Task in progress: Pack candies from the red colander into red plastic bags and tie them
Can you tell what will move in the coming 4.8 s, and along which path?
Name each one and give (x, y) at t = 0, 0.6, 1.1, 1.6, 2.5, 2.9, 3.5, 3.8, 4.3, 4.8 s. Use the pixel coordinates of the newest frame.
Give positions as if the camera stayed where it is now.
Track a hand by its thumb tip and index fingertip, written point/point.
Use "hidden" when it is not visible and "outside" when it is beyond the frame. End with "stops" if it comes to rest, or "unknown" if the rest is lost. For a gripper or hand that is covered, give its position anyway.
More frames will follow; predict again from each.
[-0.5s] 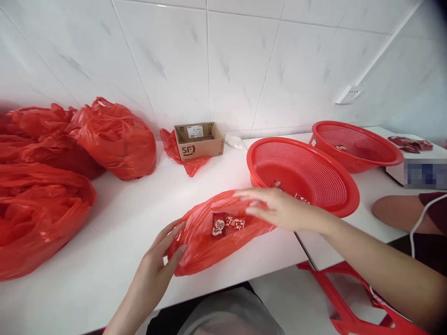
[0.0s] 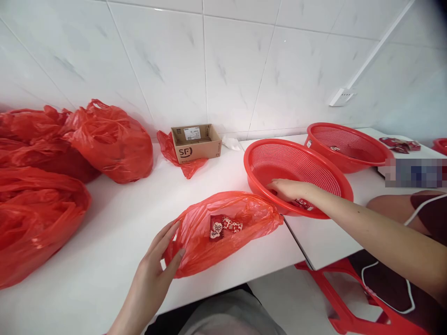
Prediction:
dark red foil candy: (261, 189) (247, 189) (225, 216) stops
red candy with gold lettering: hidden hidden hidden (273, 184) (236, 190) (220, 243) stops
red and white candy packet: (301, 202) (301, 202) (301, 202) (301, 202) (301, 202) (301, 202) (292, 197) (274, 180) (196, 236) (196, 236)
left hand: (181, 247)/(180, 223) (183, 243)/(184, 220) (182, 244)/(181, 220) (179, 247)/(174, 223) (180, 251)/(179, 227) (179, 250)/(176, 227) (181, 248)/(178, 224) (179, 246)/(175, 223) (176, 249)/(173, 225) (177, 247)/(169, 224)
right hand: (272, 198)/(273, 197) (255, 196)/(241, 177) (264, 183)/(251, 176) (271, 189)/(271, 188) (241, 194)/(228, 192) (241, 209)/(227, 204) (281, 199)/(284, 200) (280, 172)/(271, 158) (263, 180)/(254, 172) (302, 209)/(302, 207)

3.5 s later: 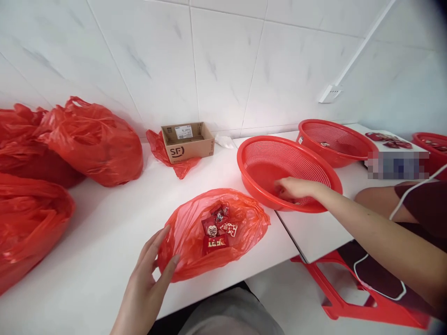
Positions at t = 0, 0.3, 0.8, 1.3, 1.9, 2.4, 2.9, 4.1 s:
red plastic bag: (212, 233) (212, 234) (209, 235) (210, 234) (208, 236) (201, 235) (205, 240) (187, 235)
red and white candy packet: (285, 194) (267, 177) (190, 238) (190, 238) (190, 238) (190, 238) (190, 238) hidden
small red candy packet: hidden hidden hidden (295, 198) (265, 205) (229, 213) hidden hidden
left hand: (174, 252)/(170, 227) (171, 250)/(167, 226) (169, 253)/(165, 228) (170, 251)/(161, 227) (166, 260)/(163, 263) (160, 259)/(160, 256) (161, 261)/(166, 259) (85, 196)/(102, 189)
right hand: (275, 196)/(278, 196) (272, 169)/(264, 155) (256, 178)/(248, 170) (295, 205)/(295, 203) (225, 208)/(221, 205) (233, 206)/(234, 206) (251, 218)/(247, 211) (285, 134)/(285, 128)

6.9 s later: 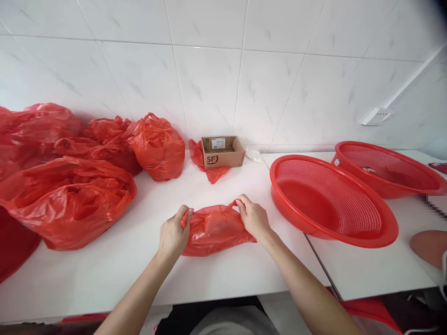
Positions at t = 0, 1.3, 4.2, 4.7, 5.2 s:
red plastic bag: hidden hidden hidden (44, 143) (217, 214)
left hand: (190, 212)/(189, 222) (189, 203)/(183, 221) (74, 166)/(68, 164) (19, 135)/(17, 142) (216, 207)/(215, 218)
right hand: (237, 202)/(234, 207) (246, 201)/(243, 215) (252, 236)/(254, 238) (253, 236)/(253, 241) (252, 232)/(248, 217)

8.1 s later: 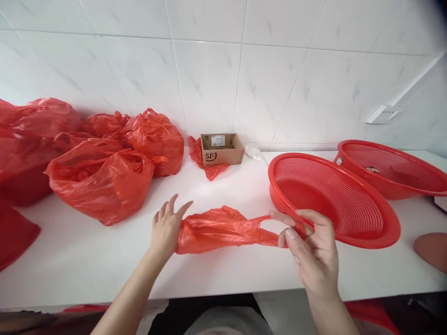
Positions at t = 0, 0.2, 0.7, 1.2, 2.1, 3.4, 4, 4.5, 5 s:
red plastic bag: (220, 231) (216, 230) (219, 241) (213, 230) (213, 236) hidden hidden (206, 241) (214, 237)
red colander with sticker: (391, 169) (391, 169) (391, 169) (391, 169) (391, 169) (394, 136) (353, 164) (306, 195) (323, 192)
left hand: (178, 225)/(192, 205) (177, 223)/(187, 210) (187, 231)/(200, 218) (192, 223)/(191, 208) (172, 225)/(175, 211) unknown
right hand: (286, 231)/(291, 218) (274, 225)/(277, 208) (242, 229)/(224, 212) (240, 231)/(225, 203) (254, 229)/(245, 218) (389, 152)/(398, 157) unknown

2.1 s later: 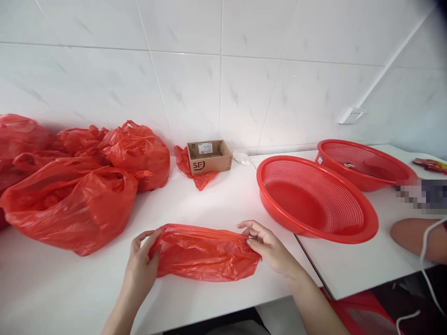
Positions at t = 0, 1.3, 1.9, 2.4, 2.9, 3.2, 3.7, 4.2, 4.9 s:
red plastic bag: (206, 252) hidden hidden (200, 257) (207, 252) (212, 256) (224, 259) stops
red colander with sticker: (365, 165) (362, 137) (330, 165) (292, 200) (307, 194) stops
small red and gold candy: hidden hidden (283, 188) (283, 188) (283, 188) (283, 188) (283, 188) (272, 178) (230, 244)
right hand: (247, 239)/(238, 228) (360, 151)/(368, 154) unknown

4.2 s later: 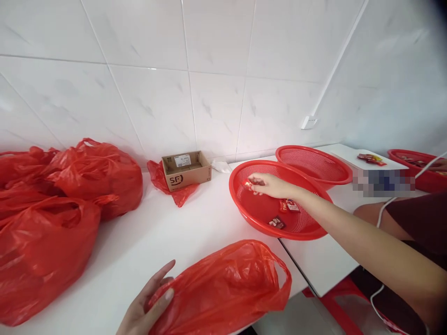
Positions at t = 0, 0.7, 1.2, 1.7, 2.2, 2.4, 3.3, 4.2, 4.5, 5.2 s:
red plastic bag: (209, 281) (208, 280) (209, 284) (205, 282) (203, 275) (208, 272) (210, 276) (201, 280) stops
small red and gold candy: (250, 185) (215, 264) (215, 264) (215, 264) (215, 264) (215, 264) (215, 264) (218, 269) (216, 254) (216, 254)
dark brown candy packet: (277, 222) (273, 222) (259, 206) (207, 273) stops
orange-red candy: (284, 206) (284, 206) (284, 206) (284, 206) (284, 206) (282, 203) (276, 190) (193, 271) stops
white and pink candy: (293, 206) (293, 206) (293, 206) (293, 206) (293, 206) hidden hidden hidden hidden (254, 192)
right hand: (252, 191)/(247, 190) (274, 222)/(264, 216) (256, 198)/(257, 198) (221, 262)/(211, 257) (232, 238)/(221, 235) (256, 205)/(246, 201) (274, 199)/(272, 199) (224, 276)/(218, 267) (229, 244)/(226, 237) (257, 195)/(255, 194)

